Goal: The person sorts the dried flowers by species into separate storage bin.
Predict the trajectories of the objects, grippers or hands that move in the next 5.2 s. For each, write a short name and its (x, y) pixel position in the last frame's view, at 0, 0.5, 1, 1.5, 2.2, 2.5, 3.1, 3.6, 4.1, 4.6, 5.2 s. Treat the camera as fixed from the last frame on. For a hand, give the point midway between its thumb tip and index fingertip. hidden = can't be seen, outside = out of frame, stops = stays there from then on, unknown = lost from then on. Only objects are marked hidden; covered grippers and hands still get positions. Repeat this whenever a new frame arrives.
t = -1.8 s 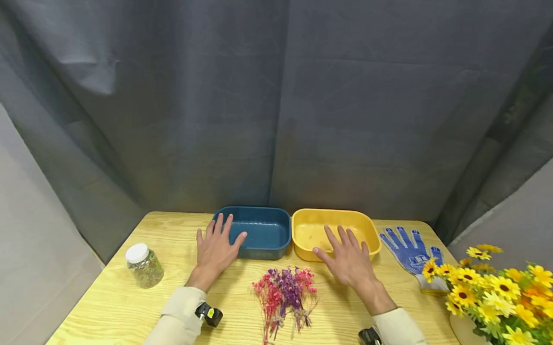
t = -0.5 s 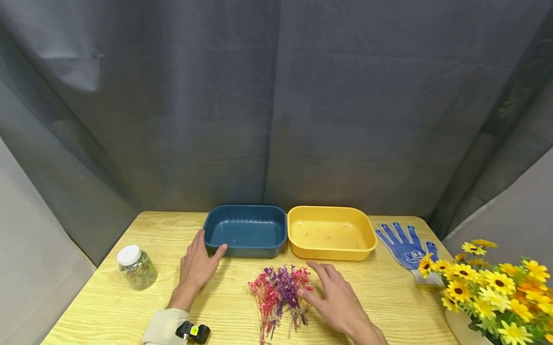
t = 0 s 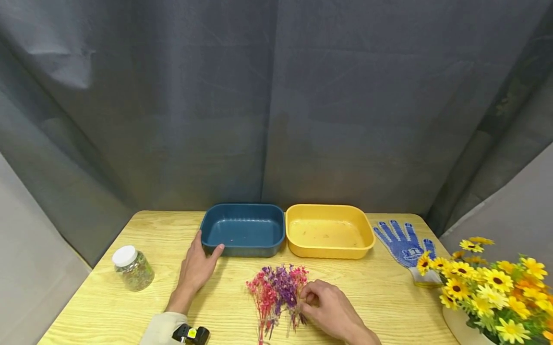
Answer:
bushy purple dried flower sprig: (286, 287) (287, 286) (289, 285) (298, 279) (296, 277) (296, 278) (296, 277) (299, 271) (293, 286) (294, 283) (298, 268)
pink dried flower sprig: (299, 277) (299, 277) (299, 274) (304, 269) (302, 266) (301, 267) (301, 264) (303, 262) (301, 264) (301, 264) (308, 262)
right hand: (307, 299) (301, 306) (305, 303) (307, 298) (308, 294) (308, 297) (308, 297) (311, 290) (308, 303) (310, 301) (312, 288)

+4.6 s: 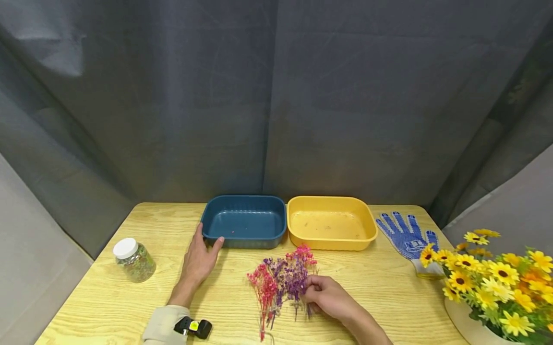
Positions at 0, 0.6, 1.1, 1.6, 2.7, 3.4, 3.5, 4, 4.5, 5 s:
bushy purple dried flower sprig: (296, 276) (299, 260) (295, 249) (290, 259) (283, 205) (272, 199) (272, 200) (267, 223) stops
pink dried flower sprig: (303, 257) (309, 255) (303, 243) (306, 252) (304, 258) stops
right hand: (311, 294) (313, 281) (306, 263) (307, 266) (296, 221) (284, 214) (284, 214) (286, 214) (290, 213) (291, 222)

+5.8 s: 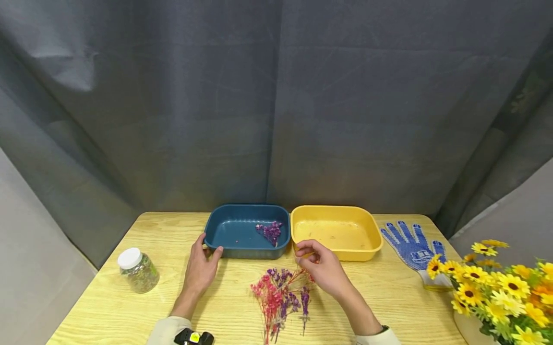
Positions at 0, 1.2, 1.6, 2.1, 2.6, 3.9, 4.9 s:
small purple dried flower sprig: (305, 302) (305, 302) (305, 302) (306, 302) (309, 305) (309, 283) (291, 245)
right hand: (304, 251) (318, 286) (315, 299) (312, 304) (318, 308) (316, 281) (301, 249)

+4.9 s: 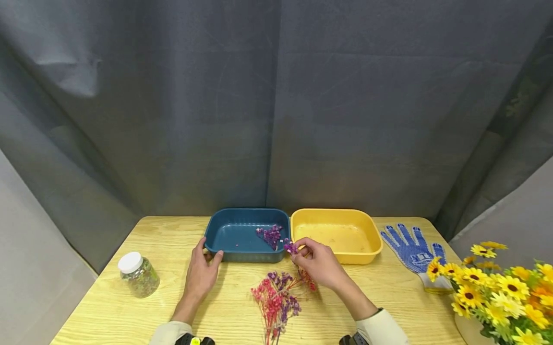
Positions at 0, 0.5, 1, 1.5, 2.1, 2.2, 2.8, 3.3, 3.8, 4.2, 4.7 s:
small purple dried flower sprig: (291, 248) (280, 231) (277, 220) (273, 231) stops
branching purple dried flower sprig: (285, 293) (285, 293) (285, 293) (285, 293) (285, 293) (285, 293) (285, 293) (285, 293) (288, 295) (299, 303) (301, 305)
pink dried flower sprig: (308, 277) (308, 277) (308, 277) (308, 277) (308, 277) (308, 277) hidden hidden (334, 285) (335, 283) (343, 288)
long pink dried flower sprig: (269, 300) (269, 300) (269, 300) (269, 300) (269, 300) (269, 300) (269, 300) (269, 300) (274, 300) (280, 305) (280, 307)
right hand: (301, 252) (291, 234) (288, 223) (289, 224) (289, 235) (288, 238) (284, 260) (290, 274) (295, 283) (297, 292) (310, 300)

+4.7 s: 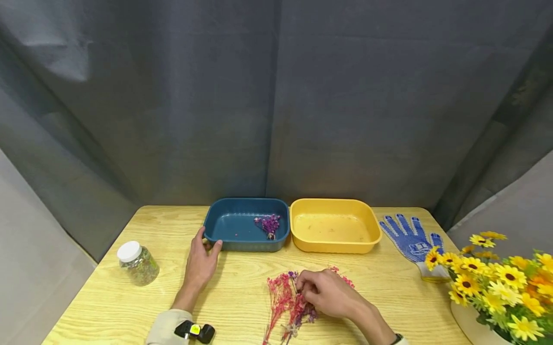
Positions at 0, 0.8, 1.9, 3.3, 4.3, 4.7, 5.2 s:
branching purple dried flower sprig: (300, 294) (299, 296) (297, 263) (293, 270) (291, 272) (291, 262) (288, 253)
right hand: (309, 289) (307, 293) (305, 263) (308, 286) (308, 285) (309, 273) (306, 265)

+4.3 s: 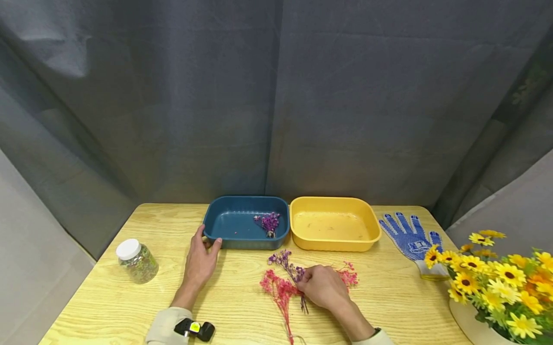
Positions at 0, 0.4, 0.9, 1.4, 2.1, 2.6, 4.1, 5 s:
branching purple dried flower sprig: (290, 270) (291, 260) (287, 251) (296, 243) (305, 240) (302, 240) (279, 207) (268, 209)
pink dried flower sprig: (347, 276) (347, 273) (348, 270) (345, 264) hidden hidden (318, 272) (318, 272)
short pink dried flower sprig: (291, 289) (290, 285) (287, 281) (287, 275) (289, 271) (298, 298) stops
right hand: (307, 284) (308, 272) (306, 263) (308, 261) (310, 253) (310, 256) (293, 225) (285, 214)

